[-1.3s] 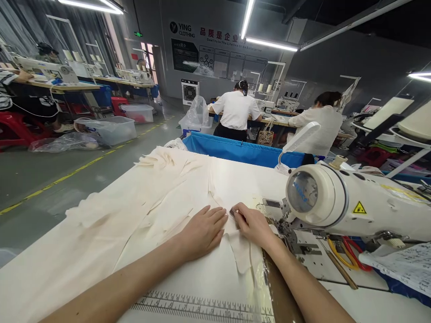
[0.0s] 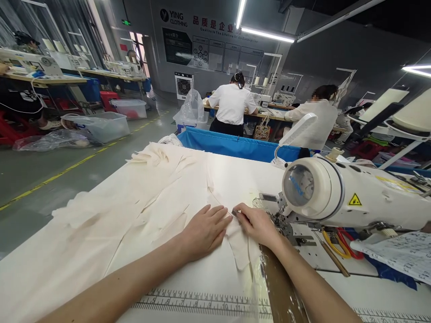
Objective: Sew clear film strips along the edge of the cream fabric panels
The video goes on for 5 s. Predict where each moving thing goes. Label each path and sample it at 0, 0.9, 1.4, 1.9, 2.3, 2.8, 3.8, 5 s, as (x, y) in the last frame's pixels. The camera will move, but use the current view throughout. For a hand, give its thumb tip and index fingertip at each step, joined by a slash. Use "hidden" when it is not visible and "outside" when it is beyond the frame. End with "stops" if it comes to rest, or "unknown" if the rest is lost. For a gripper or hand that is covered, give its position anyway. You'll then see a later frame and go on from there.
cream fabric panel: (234, 233) (239, 237) (241, 237) (242, 239) (247, 240) (246, 241) (245, 242) (255, 233)
clear film strip: (256, 283) (256, 283) (256, 283) (256, 283) (256, 283) (256, 283) (256, 283) (255, 293)
left hand: (226, 230)/(232, 218) (234, 234)/(241, 222) (235, 237)/(242, 224) (235, 236)/(241, 224) (241, 241)/(247, 225) (239, 240)/(246, 227) (241, 225)/(245, 221) (264, 228)/(251, 208)
right hand: (239, 213)/(234, 214) (248, 219)/(245, 223) (248, 217)/(242, 217) (257, 223)/(255, 232) (256, 222)/(250, 222) (255, 223)/(249, 225) (329, 253)/(317, 250) (256, 221)/(254, 225)

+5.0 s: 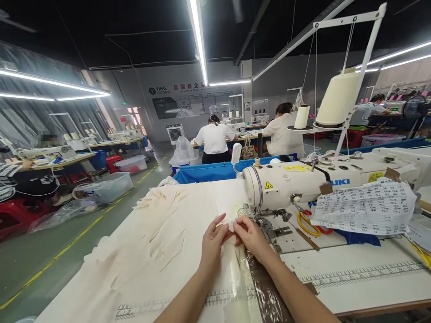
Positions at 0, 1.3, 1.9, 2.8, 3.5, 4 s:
cream fabric panel: (230, 231) (232, 245) (234, 246) (229, 241) (226, 224) hidden
clear film strip: (236, 278) (244, 288) (246, 292) (248, 289) (241, 272) (223, 226)
left hand: (230, 224)/(226, 214) (234, 227)/(230, 218) (233, 229)/(227, 218) (232, 235)/(231, 234) (225, 224)/(224, 229) unknown
right hand: (230, 223)/(231, 227) (242, 232)/(239, 235) (243, 230)/(244, 236) (174, 193)/(158, 187) (236, 221)/(239, 229) (231, 229)/(231, 235)

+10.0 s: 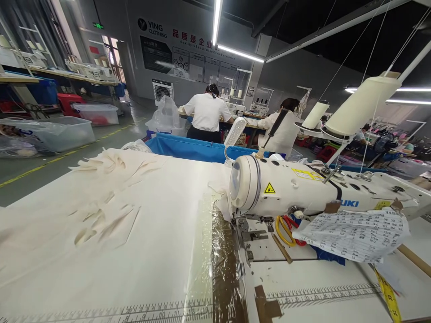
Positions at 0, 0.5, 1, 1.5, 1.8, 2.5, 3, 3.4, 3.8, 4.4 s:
metal bobbin case: hidden hidden hidden (222, 269) (220, 278) (232, 305) outside outside outside outside
bobbin wound with thread: hidden hidden (342, 170) (407, 149) outside (238, 310) hidden hidden hidden hidden

